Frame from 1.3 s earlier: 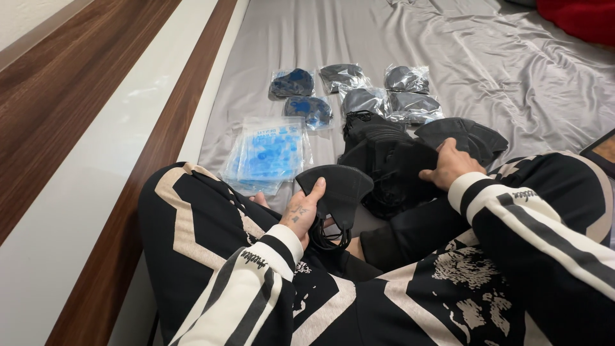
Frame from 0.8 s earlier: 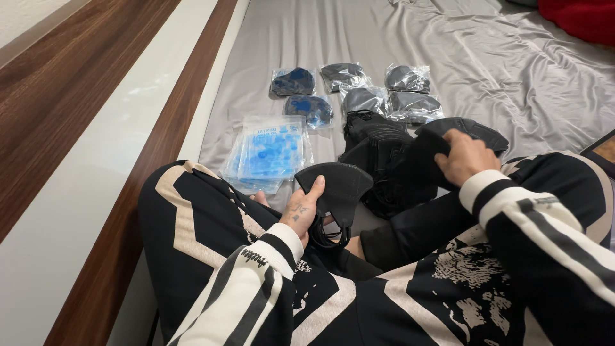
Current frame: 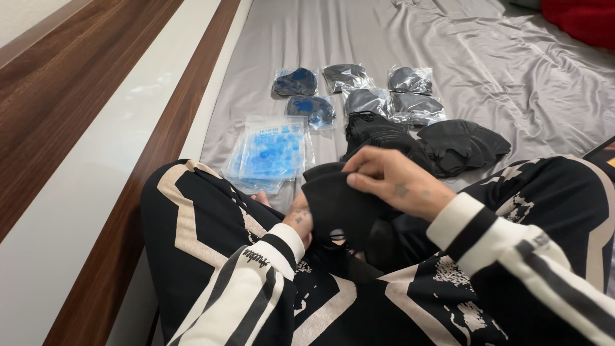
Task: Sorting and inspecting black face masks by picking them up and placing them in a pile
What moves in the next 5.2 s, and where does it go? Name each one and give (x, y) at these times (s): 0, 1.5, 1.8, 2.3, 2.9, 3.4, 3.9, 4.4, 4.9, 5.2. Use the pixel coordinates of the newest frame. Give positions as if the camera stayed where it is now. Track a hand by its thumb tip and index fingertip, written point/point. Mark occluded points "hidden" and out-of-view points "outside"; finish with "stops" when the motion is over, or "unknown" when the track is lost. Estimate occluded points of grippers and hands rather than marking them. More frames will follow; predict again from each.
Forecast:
stack of black face masks: (325, 183) (343, 193) (342, 194) (345, 193) (336, 189) (336, 189) (337, 188) (327, 178) (343, 196) (345, 197)
black face mask: (344, 207) (343, 192) (342, 193) (345, 192) hidden hidden hidden hidden hidden hidden
black face mask: hidden hidden hidden hidden (411, 175) (420, 172) (428, 153) (353, 210) (347, 195) (348, 196)
left hand: (334, 178)/(332, 191) (305, 154)/(328, 149) (306, 153)/(330, 153) (334, 175)/(331, 187) (323, 173)/(319, 182) (326, 170)/(320, 183) (318, 174)/(324, 183) (334, 174)/(325, 186) (344, 182)/(342, 192) (342, 169)/(337, 183)
right hand: (352, 180)/(347, 175) (364, 170)/(361, 185) (363, 169)/(359, 185) (369, 169)/(370, 178) (415, 179)/(436, 161) (430, 171)/(445, 160) (440, 129)/(441, 126) (360, 185)/(352, 187) (360, 179)/(367, 171) (357, 178)/(363, 170)

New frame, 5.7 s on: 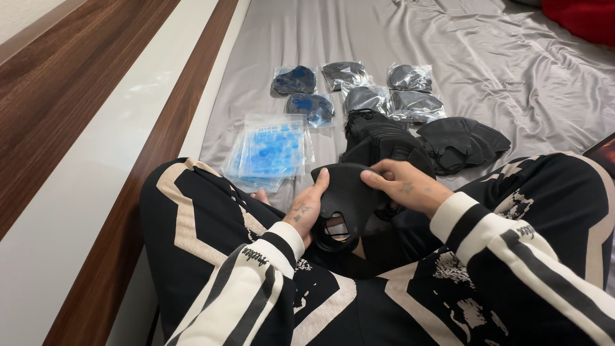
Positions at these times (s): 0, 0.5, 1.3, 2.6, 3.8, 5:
stack of black face masks: (346, 195) (344, 194) (338, 189) (337, 186) (344, 194) (347, 194)
black face mask: hidden hidden (408, 180) (428, 155) (348, 193) (347, 192)
left hand: (333, 164)/(331, 181) (311, 155)/(335, 155) (323, 172)/(321, 183) (317, 173)/(327, 177) (335, 165)/(336, 177) (321, 159)/(334, 170)
right hand: (363, 176)/(366, 178) (363, 174)/(361, 191) (402, 171)/(406, 167) (435, 133)/(433, 138) (355, 176)/(362, 164) (364, 175)/(363, 186)

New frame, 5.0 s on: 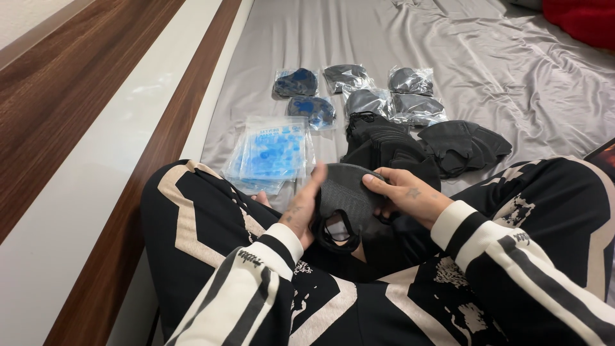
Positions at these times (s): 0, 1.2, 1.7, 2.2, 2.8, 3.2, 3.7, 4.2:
stack of black face masks: (348, 196) (342, 192) (341, 190) (330, 190) (345, 198) (348, 199) (350, 195) (370, 177)
black face mask: hidden (420, 177) (426, 153) (372, 199) (355, 201) (351, 198) (350, 195) hidden
left hand: (322, 161)/(335, 173) (335, 173)/(324, 184) (333, 174)/(323, 185) (338, 175)/(325, 188) (356, 187)/(343, 186) (336, 152)/(337, 178) (346, 172)/(333, 176) (323, 150)/(319, 165)
right hand: (364, 178)/(363, 189) (423, 178)/(452, 166) (431, 134)/(433, 129) (374, 172)/(364, 175) (353, 181)/(358, 169) (354, 178)/(358, 167) (365, 177)/(370, 173) (367, 171)/(373, 167)

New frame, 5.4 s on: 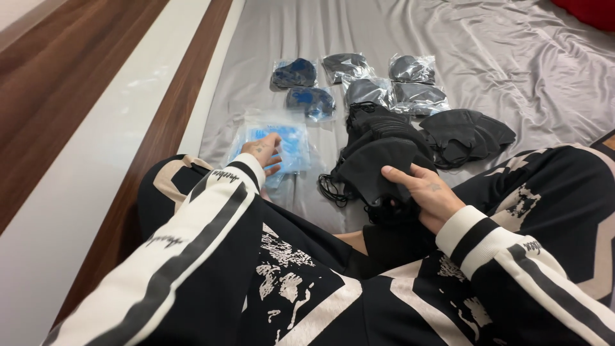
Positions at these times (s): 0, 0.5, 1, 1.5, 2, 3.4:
stack of black face masks: (382, 175) (381, 173) (366, 178) (383, 150) (386, 148) (352, 183)
clear plastic bag with blue print: (279, 142) (277, 142) (306, 152) (322, 204) (325, 203) (334, 189)
left hand: (279, 141)/(276, 146) (280, 131)/(282, 137) (318, 134)/(312, 136) (337, 186)/(329, 174) (343, 191)/(336, 177) (364, 156)/(361, 145)
right hand: (380, 170)/(384, 164) (379, 171)/(380, 166) (371, 176)/(367, 179) (383, 147)/(385, 145) (384, 149)/(385, 141) (369, 171)/(379, 169)

